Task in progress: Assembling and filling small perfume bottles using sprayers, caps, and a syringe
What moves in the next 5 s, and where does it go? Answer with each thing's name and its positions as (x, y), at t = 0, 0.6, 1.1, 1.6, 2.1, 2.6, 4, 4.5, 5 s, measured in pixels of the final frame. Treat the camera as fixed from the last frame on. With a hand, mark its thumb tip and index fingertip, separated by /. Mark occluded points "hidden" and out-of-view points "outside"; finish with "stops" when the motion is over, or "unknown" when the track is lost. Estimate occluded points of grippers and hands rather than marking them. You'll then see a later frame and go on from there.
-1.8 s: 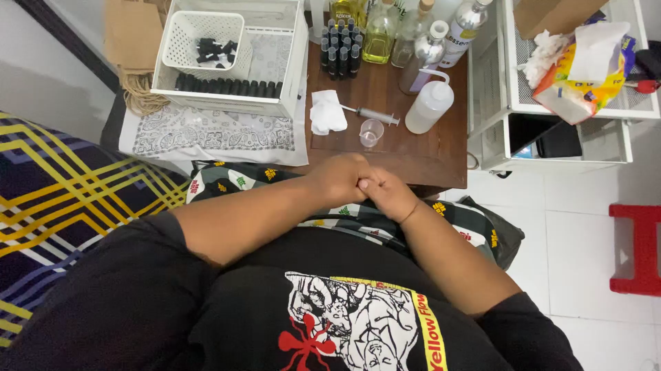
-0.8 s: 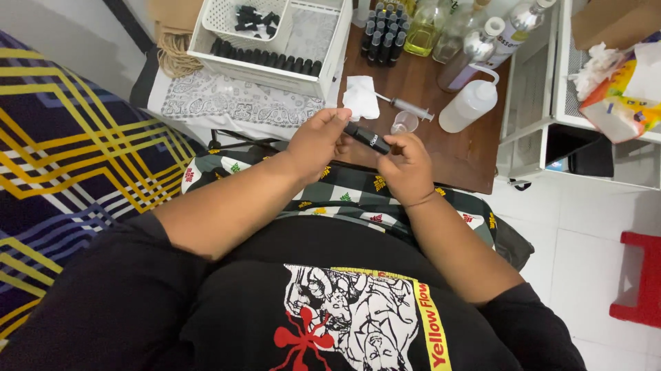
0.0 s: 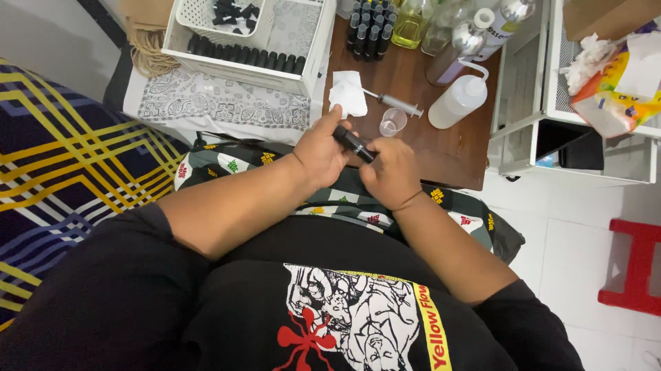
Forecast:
small black spray bottle: (353, 144) (354, 151) (363, 135) (382, 141) (381, 137) (395, 72) (395, 37) stops
left hand: (339, 108)/(338, 119) (355, 106)/(351, 125) (368, 110)/(360, 122) (375, 149)/(375, 148) (326, 142)/(330, 133) (261, 117)/(267, 123) (259, 111)/(273, 113) (268, 107)/(277, 110) (273, 125)/(272, 122)
right hand: (365, 161)/(367, 145) (349, 169)/(361, 171) (366, 155)/(364, 153) (379, 162)/(384, 174) (397, 134)/(401, 122) (407, 76)/(415, 67) (401, 78)/(408, 67) (450, 128)/(449, 126) (425, 144)/(429, 138)

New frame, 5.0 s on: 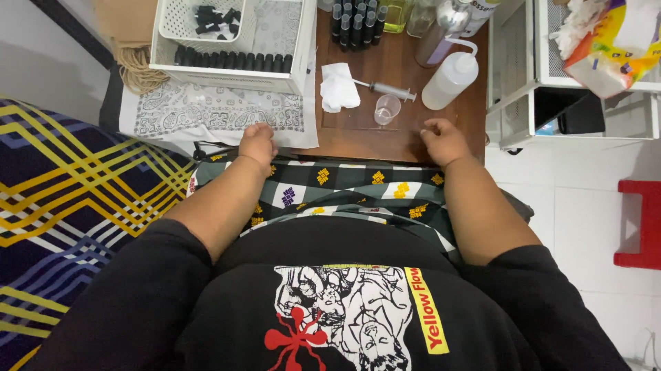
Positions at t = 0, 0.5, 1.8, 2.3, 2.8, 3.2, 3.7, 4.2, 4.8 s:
silver aluminium bottle: (441, 30) (441, 30) (444, 15) (329, 131) (342, 141) (338, 136) (348, 141) stops
white screw cap: outside outside outside (372, 108) (383, 132) (373, 138) (389, 139) (384, 141) (362, 140)
left hand: (270, 131)/(269, 127) (286, 130)/(280, 122) (289, 123)/(269, 113) (294, 120)/(318, 128) (313, 118)/(327, 144) (314, 117)/(328, 142) (321, 116)/(328, 128) (345, 161)/(333, 125) (354, 160)/(348, 119)
right hand: (424, 131)/(427, 125) (436, 123)/(435, 119) outside (366, 110)/(371, 105) (378, 127)/(381, 124) (367, 144)/(367, 123) (381, 133)/(391, 130) (371, 139)/(380, 135) (359, 145)/(362, 127)

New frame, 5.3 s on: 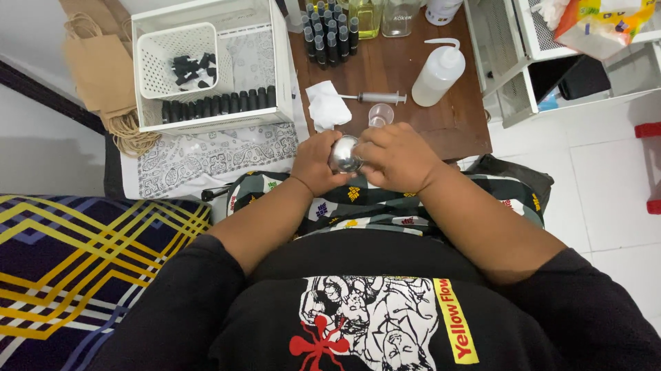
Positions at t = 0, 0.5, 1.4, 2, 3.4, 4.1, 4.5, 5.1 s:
silver aluminium bottle: (345, 155) (345, 157) (319, 141) (320, 139) (320, 137) (323, 135) (325, 139) (322, 146)
white screw cap: (360, 154) (364, 155) (420, 133) hidden (409, 126) stops
clear plastic syringe: (381, 98) (381, 98) (381, 98) (381, 98) (385, 98) (334, 121) (324, 125) (321, 125)
left hand: (356, 175)/(341, 136) (357, 175)/(341, 137) (335, 159)/(304, 126) (334, 161)/(298, 126) (330, 158)/(295, 124) (336, 140)/(323, 108) (333, 134)/(333, 115) (339, 137)/(338, 124)
right hand: (363, 171)/(356, 152) (367, 166)/(361, 151) (415, 140)/(424, 131) (401, 112)/(406, 110) (416, 96)/(407, 85) (337, 122)/(338, 107) (324, 132)/(319, 117) (316, 130)/(315, 118)

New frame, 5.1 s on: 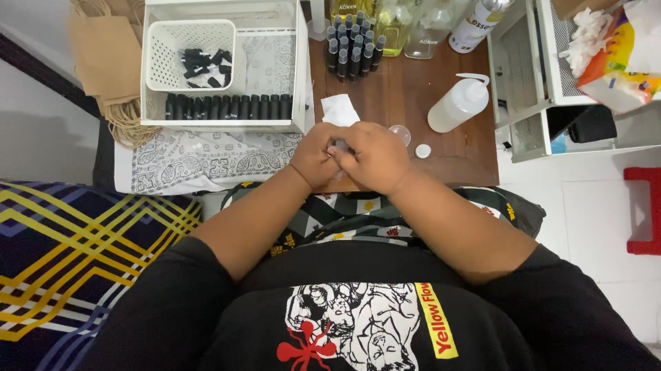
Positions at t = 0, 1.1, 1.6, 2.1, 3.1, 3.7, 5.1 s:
silver aluminium bottle: (337, 165) (339, 166) (337, 163) (338, 158) (337, 149) stops
clear plastic syringe: (341, 146) (344, 146) (344, 146) (350, 141) (499, 99) (467, 110) (529, 99)
right hand: (335, 150)/(334, 137) (338, 150)/(336, 138) (340, 150)/(337, 136) (340, 146)/(338, 135) (591, 79)/(537, 70) (517, 77)/(509, 84) (616, 63)/(592, 63)

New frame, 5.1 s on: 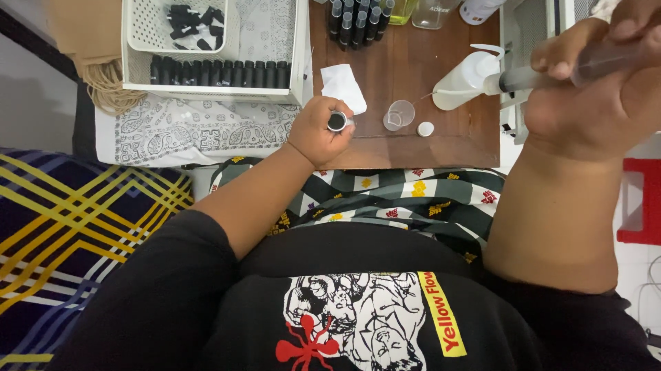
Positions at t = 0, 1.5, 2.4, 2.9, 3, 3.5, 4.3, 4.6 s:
silver aluminium bottle: (338, 124) (335, 124) (336, 127) (336, 126) (333, 127) (336, 131) (337, 135) (341, 145)
white screw cap: (426, 129) (426, 129) hidden hidden hidden (426, 135) (384, 171) (343, 148)
clear plastic syringe: (547, 74) (453, 71) (383, 72) (387, 92) (390, 102) stops
left hand: (348, 125)/(348, 115) (346, 125)/(347, 114) (347, 128)/(346, 118) (346, 124)/(347, 120) (350, 130)/(342, 116) (341, 123)/(338, 110) (376, 158)/(372, 139) (351, 148)/(336, 127)
right hand: (657, 33)/(628, 34) (481, 68)/(498, 42) (411, 57)/(415, 54) (402, 82)/(412, 61) (411, 90)/(413, 77) (421, 139)/(418, 121) (368, 163)/(372, 145) (376, 156)/(381, 131)

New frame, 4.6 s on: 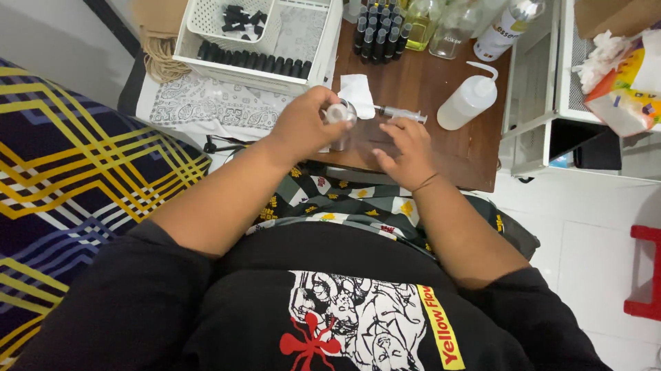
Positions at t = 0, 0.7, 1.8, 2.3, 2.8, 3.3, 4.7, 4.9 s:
white screw cap: (337, 112) (332, 107) (330, 101) (329, 99) (329, 103) (330, 103) (324, 105) (323, 104)
left hand: (350, 131)/(340, 110) (339, 119)/(338, 95) (338, 112)/(332, 90) (332, 112)/(333, 89) (340, 109)/(339, 95) (349, 109)/(334, 97) (336, 111)/(326, 88) (336, 111)/(322, 106)
right hand: (374, 149)/(381, 126) (405, 154)/(409, 137) (420, 154)/(427, 145) (434, 154)/(467, 140) (417, 150)/(461, 137) (411, 143)/(462, 134) (411, 132)/(461, 134) (412, 133)/(462, 134)

